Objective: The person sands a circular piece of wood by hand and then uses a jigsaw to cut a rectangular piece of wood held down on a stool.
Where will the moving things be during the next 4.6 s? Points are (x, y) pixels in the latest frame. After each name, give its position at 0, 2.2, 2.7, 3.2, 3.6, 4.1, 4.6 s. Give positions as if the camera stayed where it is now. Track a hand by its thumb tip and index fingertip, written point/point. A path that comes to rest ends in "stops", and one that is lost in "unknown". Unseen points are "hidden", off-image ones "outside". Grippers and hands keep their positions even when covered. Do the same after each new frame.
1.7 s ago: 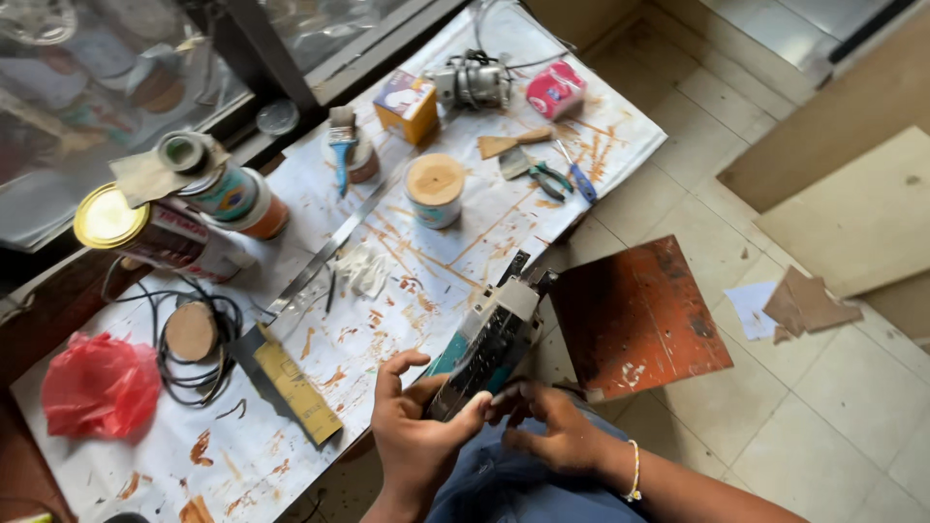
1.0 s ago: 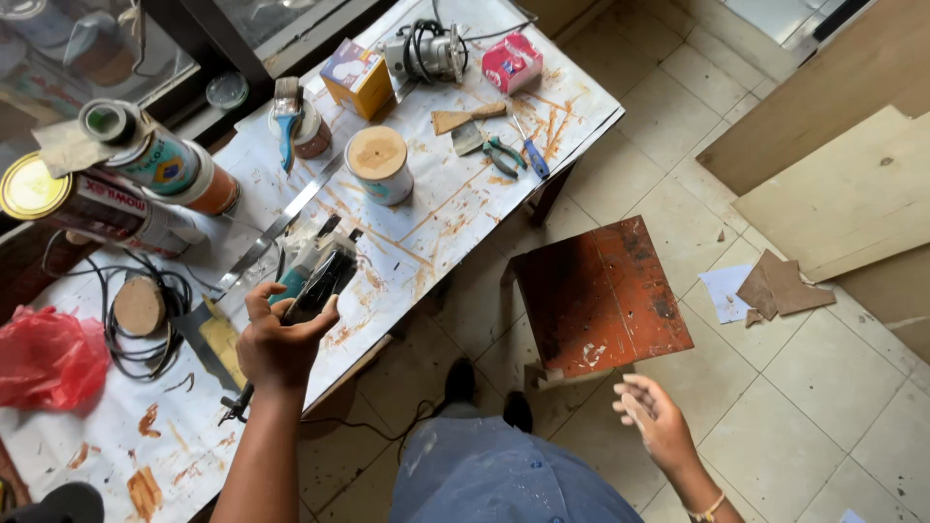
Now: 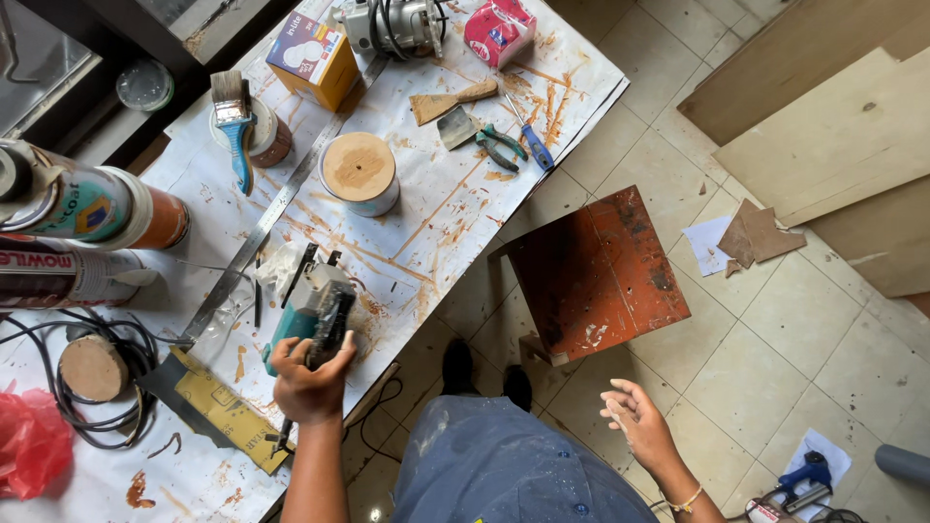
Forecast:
rectangular plywood board: (737, 243) (737, 243) (741, 236) (761, 238) (858, 202) outside outside
plywood offcut with curved notch: (767, 235) (767, 235) (767, 235) (795, 220) (707, 241) stops
right hand: (613, 402)/(612, 384) (697, 271)/(695, 279) (726, 250)/(751, 265) (767, 251)/(764, 260) (890, 238)/(877, 237) outside outside

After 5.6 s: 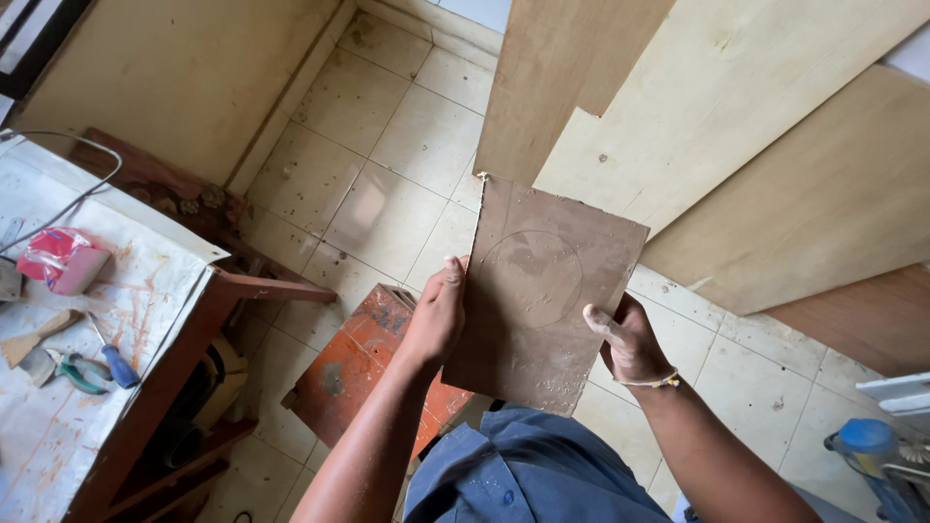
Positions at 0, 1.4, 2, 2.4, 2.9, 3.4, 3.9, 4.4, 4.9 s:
rectangular plywood board: (542, 295) (522, 267) (501, 283) (485, 278) (448, 301) (411, 350) (394, 361) (403, 344) (385, 343)
left hand: (455, 245)/(497, 293) (395, 278)/(426, 245) (383, 252)/(409, 214) (362, 266)/(376, 225) (341, 279)/(409, 235) (412, 370)/(410, 339) (417, 387)/(391, 388) (419, 379)/(393, 371) (425, 378)/(390, 372)
right hand: (587, 304)/(582, 278) (546, 267)/(527, 278) (504, 270)/(493, 280) (502, 294)/(493, 312) (499, 293)/(493, 298) (476, 295)/(476, 286) (457, 353)/(463, 343) (485, 335)/(492, 329) (479, 326)/(493, 315)

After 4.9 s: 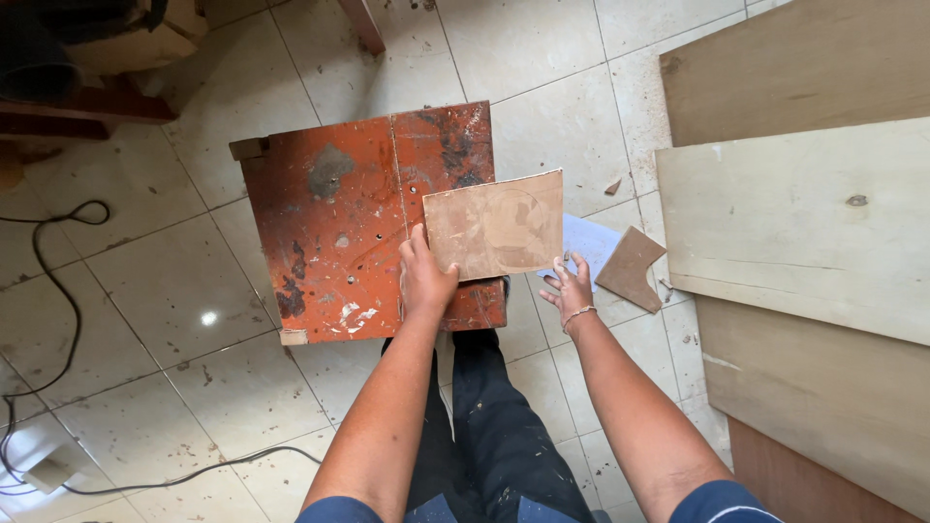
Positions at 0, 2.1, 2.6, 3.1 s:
left hand: (455, 268)/(419, 225) outside outside outside

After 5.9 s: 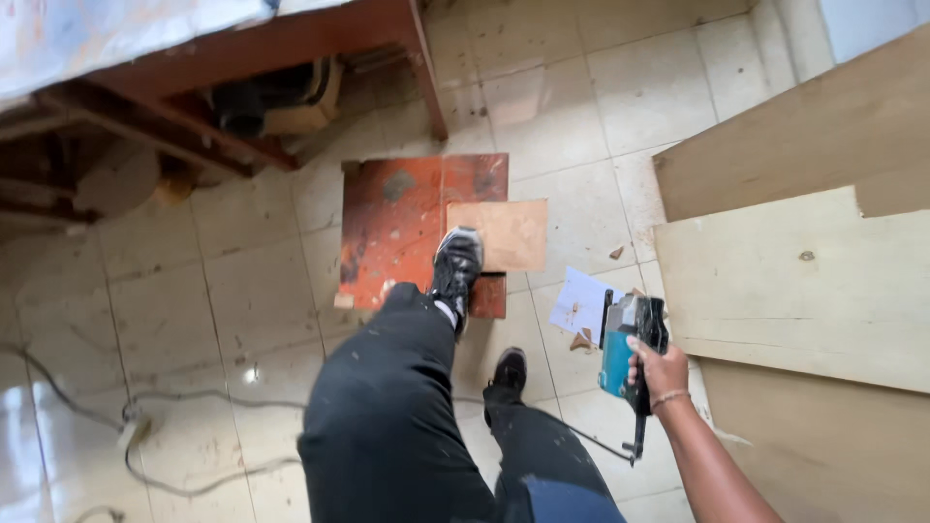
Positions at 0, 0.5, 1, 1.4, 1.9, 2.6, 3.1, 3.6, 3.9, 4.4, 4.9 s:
teal and silver jigsaw: (631, 346) (583, 323) (524, 301) (524, 293) (524, 290) (525, 290) (524, 288) (524, 287) (523, 287) (522, 282) (521, 278)
right hand: (625, 335)/(632, 344) (579, 350)/(585, 346) (518, 336)/(529, 319) (518, 329)/(528, 315) (519, 326)/(523, 321) (521, 326)/(525, 322) (521, 325)/(525, 321) (519, 324)/(524, 321) (516, 325)/(522, 320) (514, 320)/(519, 315) (513, 314)/(518, 310)

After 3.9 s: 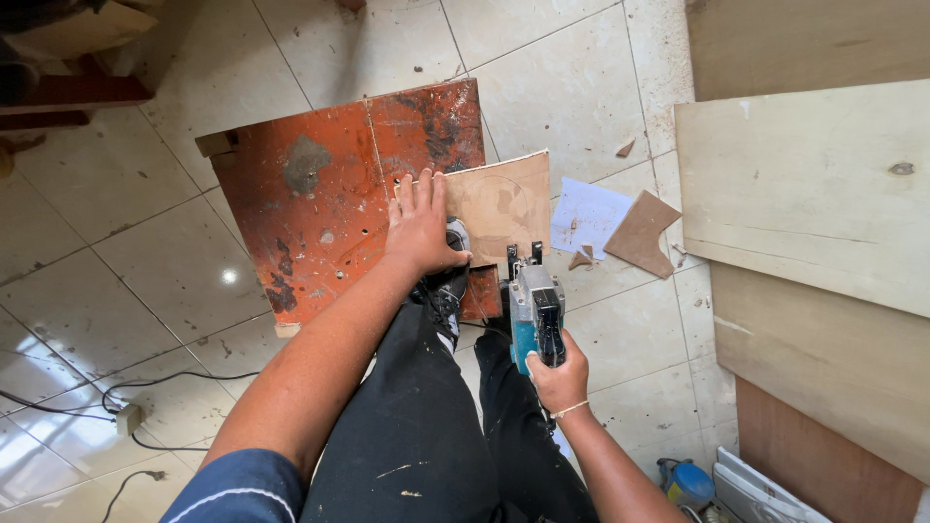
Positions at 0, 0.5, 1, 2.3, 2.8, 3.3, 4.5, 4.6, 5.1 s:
left hand: (468, 262)/(436, 177) (468, 262)/(436, 177) (471, 262)/(433, 182) (467, 262)/(423, 202) stops
right hand: (530, 356)/(536, 347) (527, 355)/(533, 346) (526, 351)/(533, 344) (524, 346)/(526, 343) (524, 344)/(525, 343) (524, 344)/(523, 339) (524, 338)/(526, 331) stops

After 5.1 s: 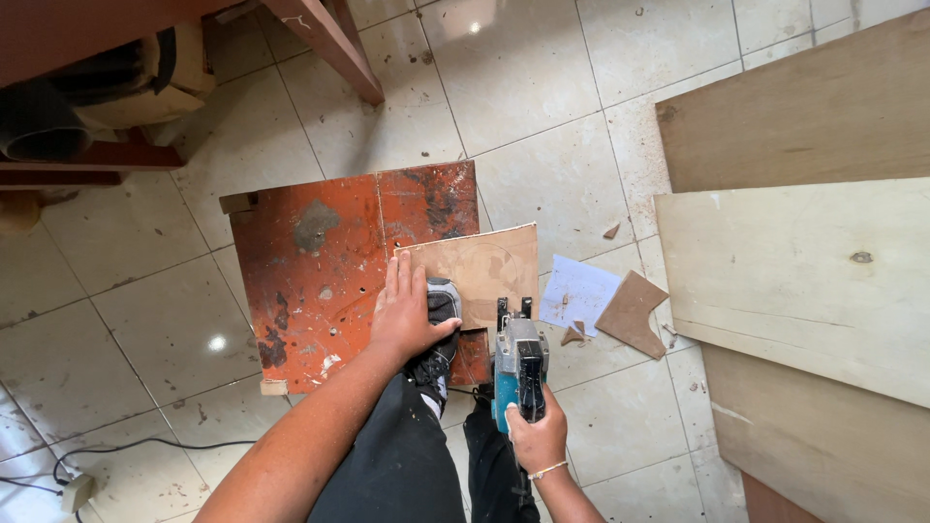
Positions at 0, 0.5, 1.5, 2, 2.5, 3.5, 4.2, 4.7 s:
right hand: (513, 404)/(514, 393) (512, 402)/(513, 390) (517, 399)/(515, 387) (517, 398)/(517, 386) (519, 397)/(518, 386) (519, 393)/(520, 383) (520, 389)/(519, 372) (518, 388)/(517, 372)

